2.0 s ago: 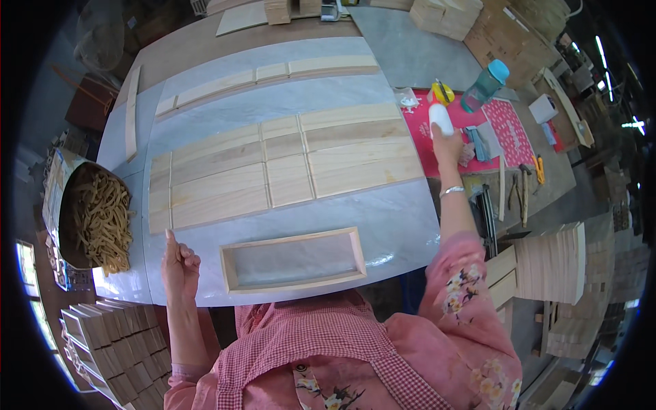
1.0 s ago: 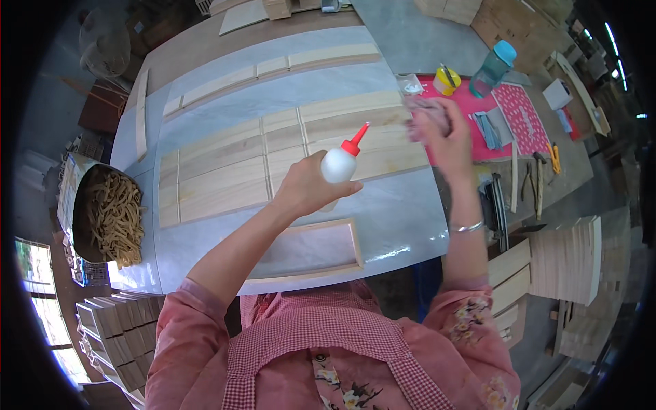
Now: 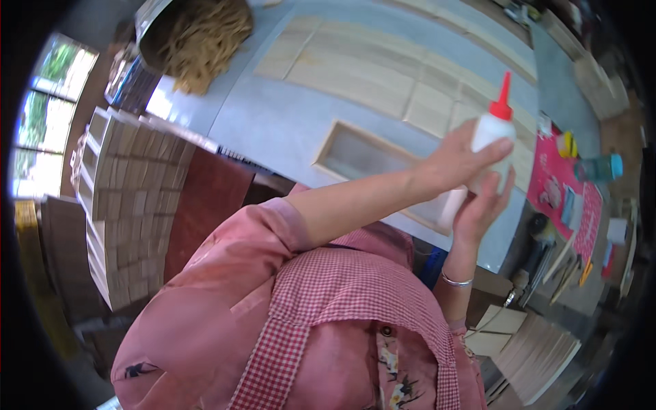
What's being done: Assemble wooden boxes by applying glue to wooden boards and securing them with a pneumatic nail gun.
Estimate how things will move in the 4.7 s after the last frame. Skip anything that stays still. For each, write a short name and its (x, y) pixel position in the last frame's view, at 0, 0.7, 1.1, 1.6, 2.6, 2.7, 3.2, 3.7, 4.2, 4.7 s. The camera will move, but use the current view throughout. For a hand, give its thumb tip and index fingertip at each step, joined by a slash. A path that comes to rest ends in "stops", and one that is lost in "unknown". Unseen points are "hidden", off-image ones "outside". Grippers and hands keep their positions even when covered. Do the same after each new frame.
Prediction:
white glue bottle with red nozzle: (492, 146) (448, 165) (506, 172) (411, 183) (376, 168) (378, 164) (385, 144) (424, 171) (462, 205) (488, 228)
left hand: (504, 149)/(498, 145) (354, 210)/(345, 213) (288, 178)/(274, 187) (303, 171)/(286, 174) (288, 147)/(280, 152) (288, 147)/(280, 152) (282, 144)/(277, 148) (279, 138)/(273, 148) (275, 134)/(269, 145) (272, 131)/(267, 144)
right hand: (496, 173)/(500, 151) (459, 182)/(478, 150) (505, 193)/(513, 157) (410, 191)/(439, 156) (375, 177)/(404, 148) (374, 172)/(405, 144) (379, 150)/(411, 129) (419, 176)/(453, 160) (460, 208)/(491, 200) (486, 231)/(513, 228)

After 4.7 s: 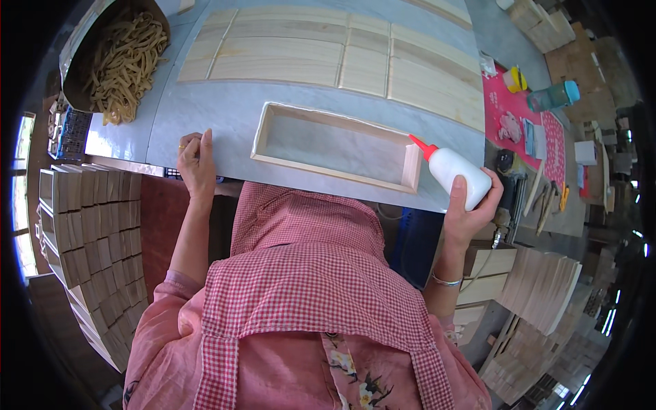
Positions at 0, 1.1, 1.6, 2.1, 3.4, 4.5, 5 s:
white glue bottle with red nozzle: (457, 175) (420, 209) (318, 166) (376, 190) (478, 203) (501, 104) (501, 104)
left hand: (208, 134)/(206, 148) (217, 135)/(210, 153) (215, 133)/(210, 149) (219, 134)/(212, 154) (208, 133)/(206, 137) (178, 95)/(178, 108) (170, 104)/(174, 117)
right hand: (456, 178)/(483, 169) (427, 216)/(447, 196) (321, 175)/(349, 142) (377, 196)/(406, 170) (480, 207)/(496, 205) (479, 279)/(474, 291) (473, 284)/(469, 302)

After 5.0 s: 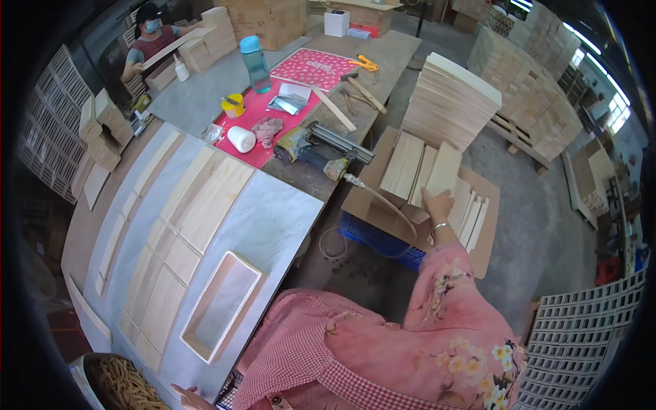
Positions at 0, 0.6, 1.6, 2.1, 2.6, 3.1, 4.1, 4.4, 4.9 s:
thin wooden board: (443, 172) (213, 277) (222, 306) (223, 309) (226, 303) (226, 305) (224, 298) (224, 298) (230, 293)
yellow pneumatic nail gun: (316, 150) (316, 150) (316, 150) (316, 150) (316, 150) (316, 150) (316, 150) (305, 143) (298, 153)
left hand: (173, 385)/(185, 387) (207, 384)/(202, 381) (216, 362)/(212, 361) (216, 364)/(212, 362) (215, 365)/(211, 364) (216, 369)/(211, 368) (221, 372)/(211, 374) (246, 289)/(220, 281) (250, 274)/(229, 271)
right hand: (422, 190)/(443, 195) (268, 280)/(218, 260) (252, 282)/(213, 281) (249, 285)/(215, 284) (276, 264)/(275, 263) (273, 269)/(275, 268) (279, 232)/(279, 223) (323, 163)/(323, 145) (301, 177)/(315, 168)

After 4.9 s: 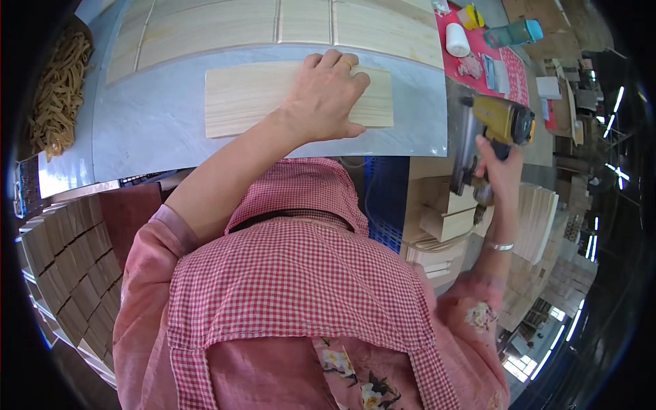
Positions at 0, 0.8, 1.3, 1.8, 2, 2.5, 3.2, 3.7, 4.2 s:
rectangular wooden box frame: hidden hidden hidden hidden hidden hidden (343, 115) (345, 109) (171, 158)
thin wooden board: (299, 98) (301, 101) (301, 97) (349, 108) (350, 107) (351, 108) (355, 103) (355, 98) (179, 150)
yellow pneumatic nail gun: (494, 128) (452, 152) (466, 155) (446, 157) (444, 157) (442, 164) (376, 164) (377, 162) (385, 134)
left hand: (354, 118)/(348, 93) (360, 118)/(356, 89) (225, 133)/(221, 96) (297, 133)/(297, 93) (299, 132)/(298, 93) (298, 133)/(295, 101) (284, 144)/(280, 111) (287, 146)/(280, 110) (185, 243)/(139, 213)
right hand: (479, 140)/(483, 146) (436, 177)/(441, 178) (450, 182)/(454, 178) (434, 186)/(439, 177) (433, 187)/(438, 181) (424, 191)/(430, 190) (362, 206)/(370, 179) (359, 210)/(370, 185) (379, 174)/(388, 145)

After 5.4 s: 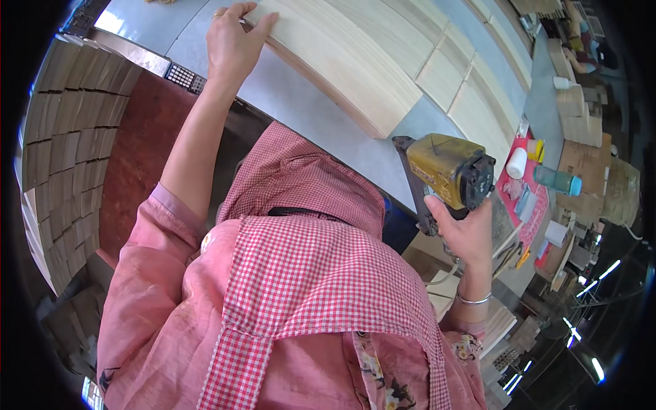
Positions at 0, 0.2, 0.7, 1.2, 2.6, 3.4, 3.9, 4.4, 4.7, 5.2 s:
rectangular wooden box frame: (333, 77) (335, 76) (332, 75) (336, 79) (340, 85) (355, 79) (378, 112) (378, 120) stops
thin wooden board: (338, 61) (338, 62) (335, 63) (338, 68) (342, 72) (356, 71) (379, 110) (379, 119) stops
yellow pneumatic nail gun: (444, 172) (443, 165) (448, 158) (466, 137) (471, 135) (485, 158) (492, 199) (494, 202) (490, 202) (486, 207)
left hand: (275, 14)/(251, 5) (271, 17)/(248, 8) (265, 21)/(245, 13) (266, 23)/(246, 15) (267, 25)/(249, 16) (315, 67)/(335, 6) (404, 131)/(416, 82) (405, 141)/(417, 92) (407, 141)/(418, 91) (395, 137)/(415, 84)
right hand: (430, 200)/(439, 192) (431, 193)/(439, 183) (437, 187)/(443, 177) (457, 167)/(467, 159) (464, 168)/(481, 142) (468, 186)/(475, 178) (478, 214)/(481, 214) (478, 217)/(482, 215) (472, 218)/(475, 216) (462, 221)/(470, 214)

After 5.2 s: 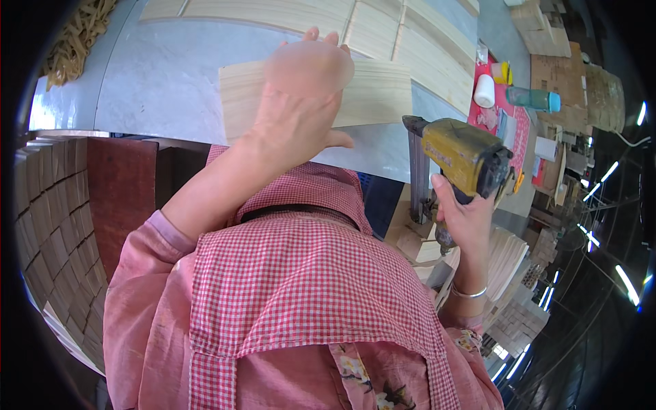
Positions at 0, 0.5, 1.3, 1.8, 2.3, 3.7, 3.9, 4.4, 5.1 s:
rectangular wooden box frame: (316, 100) (319, 97) (301, 96) (296, 100) (298, 96) (278, 98) (258, 99) (150, 86) hidden
thin wooden board: (316, 98) (319, 95) (307, 89) (303, 90) (304, 88) (287, 92) (275, 118) (152, 89) hidden
yellow pneumatic nail gun: (459, 158) (419, 160) (383, 161) (341, 159) (352, 157) (420, 91) (500, 123) (482, 136) hidden
left hand: (339, 112)/(340, 51) (299, 113)/(300, 58) (254, 144)/(245, 55) (253, 129)/(244, 58) (255, 132)/(245, 53) (253, 136)/(218, 51) (208, 148)/(177, 93) (143, 168)/(174, 158) unknown
right hand: (436, 180)/(444, 169) (397, 188)/(405, 168) (358, 201)/(374, 176) (320, 206)/(341, 174) (319, 206)/(348, 175) (399, 133)/(425, 105) (480, 142)/(491, 134) (474, 151)/(489, 146) (461, 142)/(476, 133)

